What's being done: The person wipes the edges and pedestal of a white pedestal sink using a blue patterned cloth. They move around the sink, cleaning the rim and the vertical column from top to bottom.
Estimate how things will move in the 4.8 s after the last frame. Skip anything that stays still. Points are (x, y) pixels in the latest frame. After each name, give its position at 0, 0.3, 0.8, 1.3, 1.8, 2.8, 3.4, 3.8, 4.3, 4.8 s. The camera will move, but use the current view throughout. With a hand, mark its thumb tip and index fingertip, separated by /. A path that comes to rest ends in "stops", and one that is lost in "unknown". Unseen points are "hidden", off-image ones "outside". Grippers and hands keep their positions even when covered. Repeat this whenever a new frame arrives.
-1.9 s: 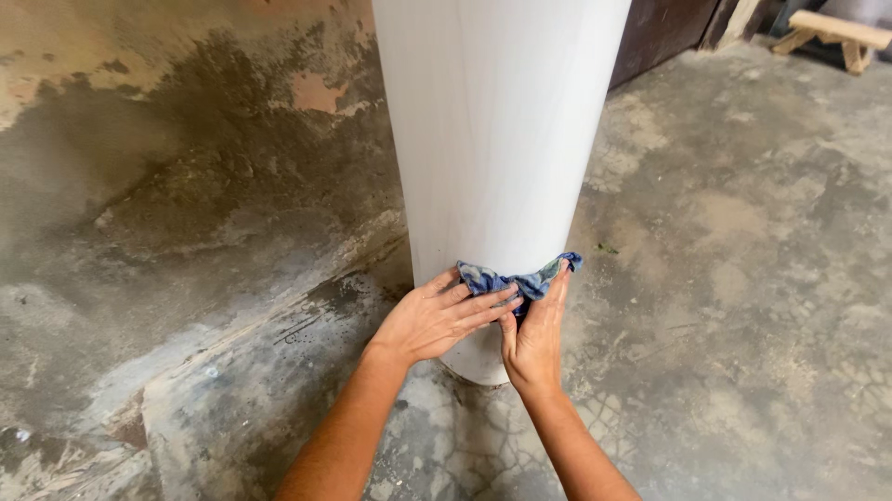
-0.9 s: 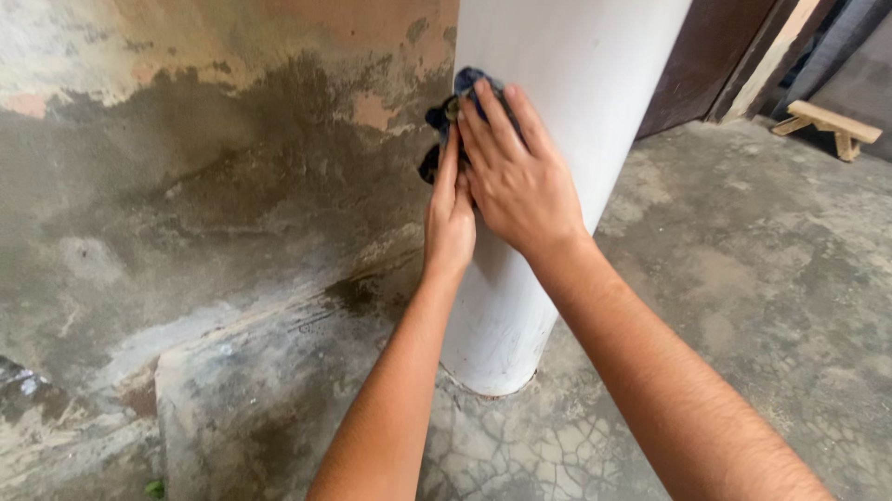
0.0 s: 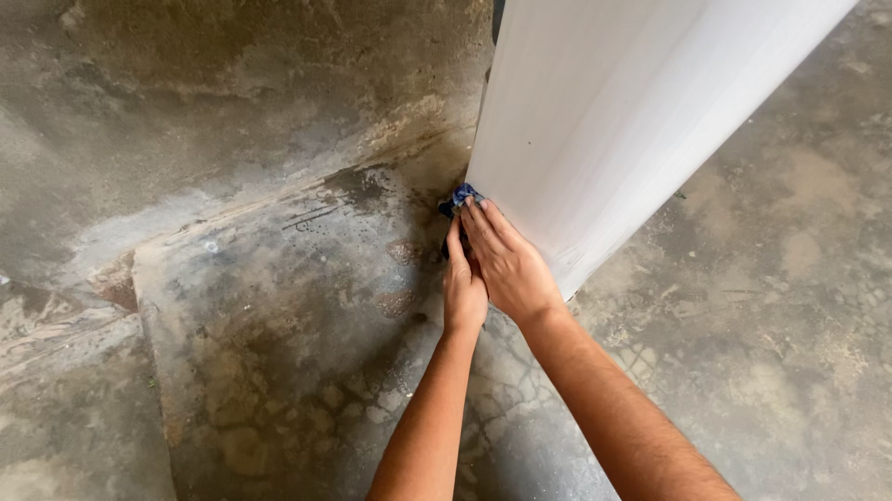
blue patterned cloth: (460, 203) (455, 216) (493, 109) outside (532, 5) (454, 254) (502, 155) (620, 25) (512, 207) (455, 252)
left hand: (482, 252)/(456, 217) (488, 256)/(456, 224) (531, 161)/(490, 110) outside (543, 89)/(510, 18) (472, 285)/(462, 252) (525, 199)/(512, 151) (618, 104)/(581, 7) (530, 254)/(500, 205) (479, 290)/(456, 249)
right hand: (480, 267)/(465, 214) (483, 276)/(463, 229) (533, 189)/(512, 112) outside (549, 117)/(547, 4) (488, 312)/(473, 271) (567, 239)/(532, 177) (678, 133)/(659, 27) (566, 278)/(530, 230) (500, 307)/(472, 269)

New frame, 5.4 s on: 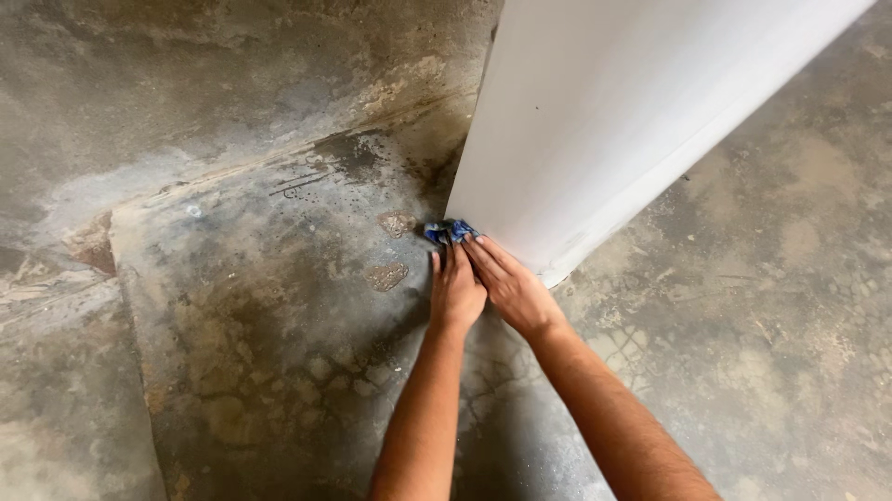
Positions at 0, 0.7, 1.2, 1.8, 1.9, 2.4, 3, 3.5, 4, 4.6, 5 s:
blue patterned cloth: (450, 232) (467, 249) (441, 225) (492, 270) (503, 258) (630, 50) hidden (660, 129) (579, 263) (574, 266) (730, 122)
left hand: (475, 268)/(457, 231) (509, 286)/(469, 245) (465, 273)/(445, 225) (535, 295)/(497, 268) (538, 288)/(506, 257) (634, 131)/(640, 48) unknown
right hand: (496, 291)/(470, 250) (522, 296)/(488, 263) (479, 280)/(461, 237) (567, 318)/(523, 286) (567, 309)/(525, 274) (710, 158)/(669, 88) unknown

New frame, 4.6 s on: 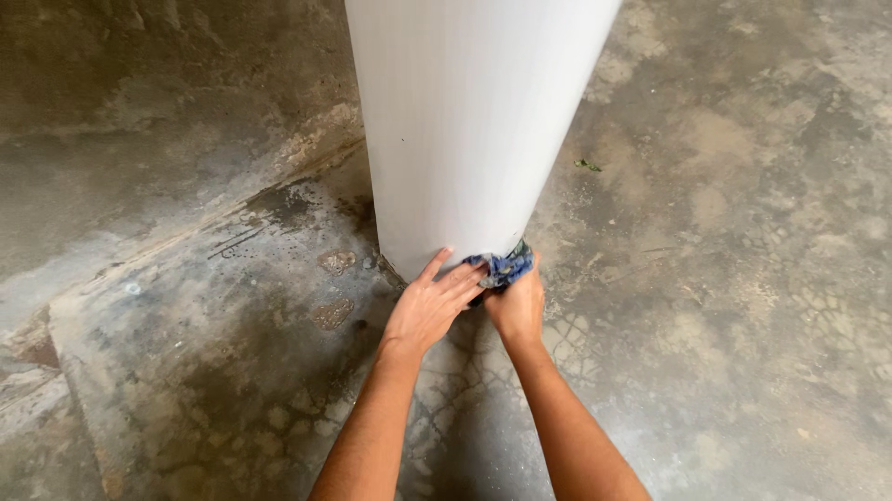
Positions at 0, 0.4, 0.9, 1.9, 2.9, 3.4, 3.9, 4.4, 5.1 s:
blue patterned cloth: (502, 269) (568, 120) outside (500, 279) (508, 279) (512, 294) (552, 272) (539, 256) (589, 107)
left hand: (460, 309)/(485, 276) (508, 176)/(535, 149) outside (441, 306)/(478, 286) (449, 299)/(476, 278) (445, 332)/(480, 301) (505, 311)/(528, 270) (510, 301)/(534, 251) (482, 137)/(579, 101)
right hand: (494, 282)/(513, 252) (564, 150)/(578, 119) outside (479, 296)/(485, 279) (479, 284)/(505, 271) (501, 312)/(536, 301) (526, 276)/(525, 283) (509, 249)/(496, 260) (570, 105)/(553, 98)

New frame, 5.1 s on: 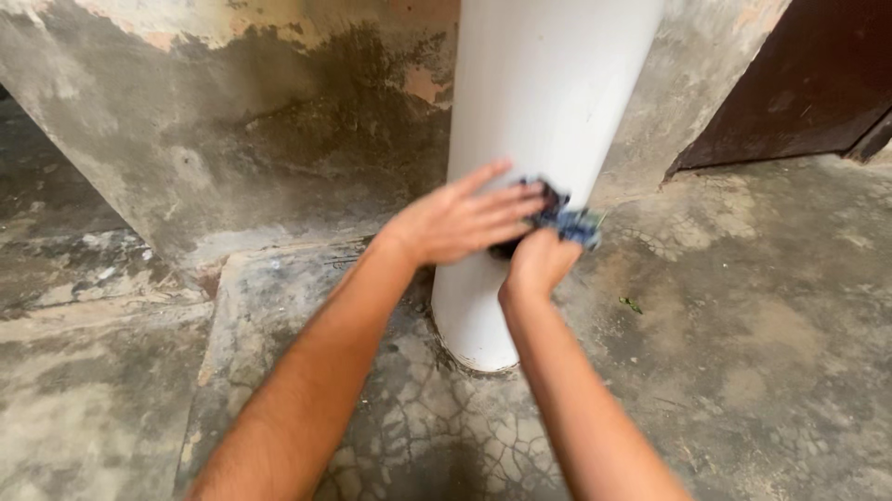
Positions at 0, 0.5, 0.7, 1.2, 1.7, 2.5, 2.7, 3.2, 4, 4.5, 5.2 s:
blue patterned cloth: (557, 220) outside outside (558, 180) (551, 234) outside outside (533, 226) (504, 309) (514, 292) (607, 83)
left hand: (477, 216)/(539, 212) (531, 26)/outside (553, 1)/outside (521, 227)/(511, 204) (523, 281)/(517, 250) (607, 14)/outside (604, 37)/outside (524, 260)/(508, 242) (485, 340)/(474, 329) (495, 322)/(479, 296) (590, 140)/(591, 66)
right hand: (549, 215)/(547, 209) outside outside (549, 170)/(620, 123) (557, 256)/(584, 197) outside (598, 21)/outside (529, 243)/(583, 190) (499, 321)/(549, 270) (505, 305)/(561, 255) (582, 117)/(685, 21)

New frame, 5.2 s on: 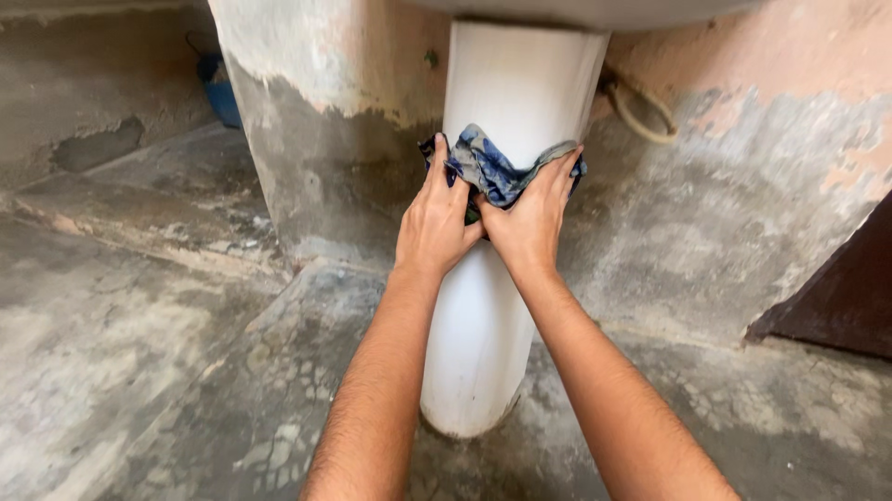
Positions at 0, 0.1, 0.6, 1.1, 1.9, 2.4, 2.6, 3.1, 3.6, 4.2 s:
blue patterned cloth: (496, 173) (506, 130) (505, 91) (490, 206) (477, 337) (481, 359) (480, 368) (480, 388) (475, 372) (495, 241)
left hand: (484, 213)/(473, 156) (491, 176)/(474, 111) (511, 146)/(455, 78) (480, 237)/(450, 195) (471, 355)/(449, 311) (458, 381)/(458, 349) (458, 373)/(453, 338) (455, 404)/(457, 394) (454, 371)/(438, 338) (485, 274)/(472, 224)
right hand: (478, 193)/(574, 140) (482, 153)/(583, 99) (473, 121)/(591, 63) (462, 232)/(564, 179) (454, 351)/(541, 319) (466, 375)/(541, 349) (466, 382)/(538, 358) (480, 383)/(538, 391) (468, 384)/(535, 364) (481, 260)/(574, 216)

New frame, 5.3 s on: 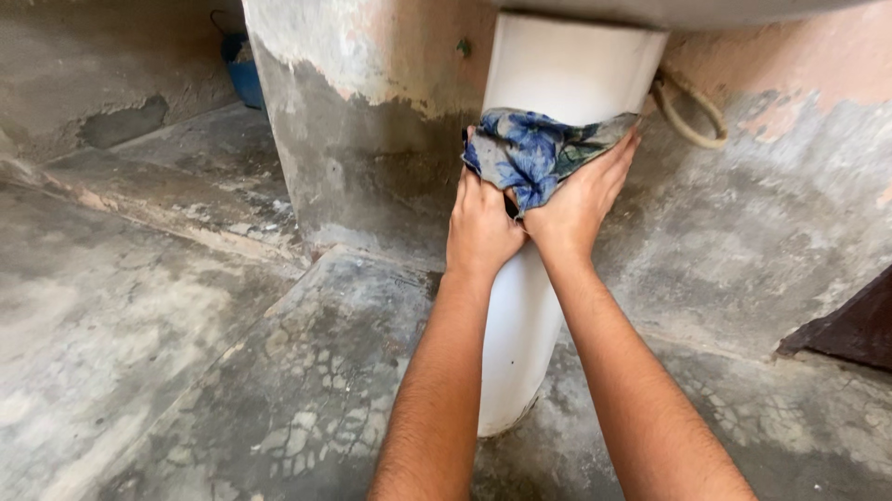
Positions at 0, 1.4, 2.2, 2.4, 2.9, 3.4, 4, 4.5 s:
blue patterned cloth: (537, 153) (488, 374) (491, 401) (496, 401) (582, 331) (623, 137) (600, 248) (571, 335)
left hand: (526, 196)/(487, 141) (480, 388)/(455, 337) (461, 415)/(459, 408) (477, 408)/(463, 408) (562, 351)/(559, 343) (609, 140)/(609, 127) (611, 213)/(630, 173) (543, 370)/(563, 335)
right hand: (510, 171)/(635, 128) (477, 370)/(554, 360) (499, 435)/(541, 397) (516, 413)/(528, 391) (583, 331)/(567, 316) (646, 95)/(627, 83) (637, 168)/(602, 159) (568, 335)/(546, 333)

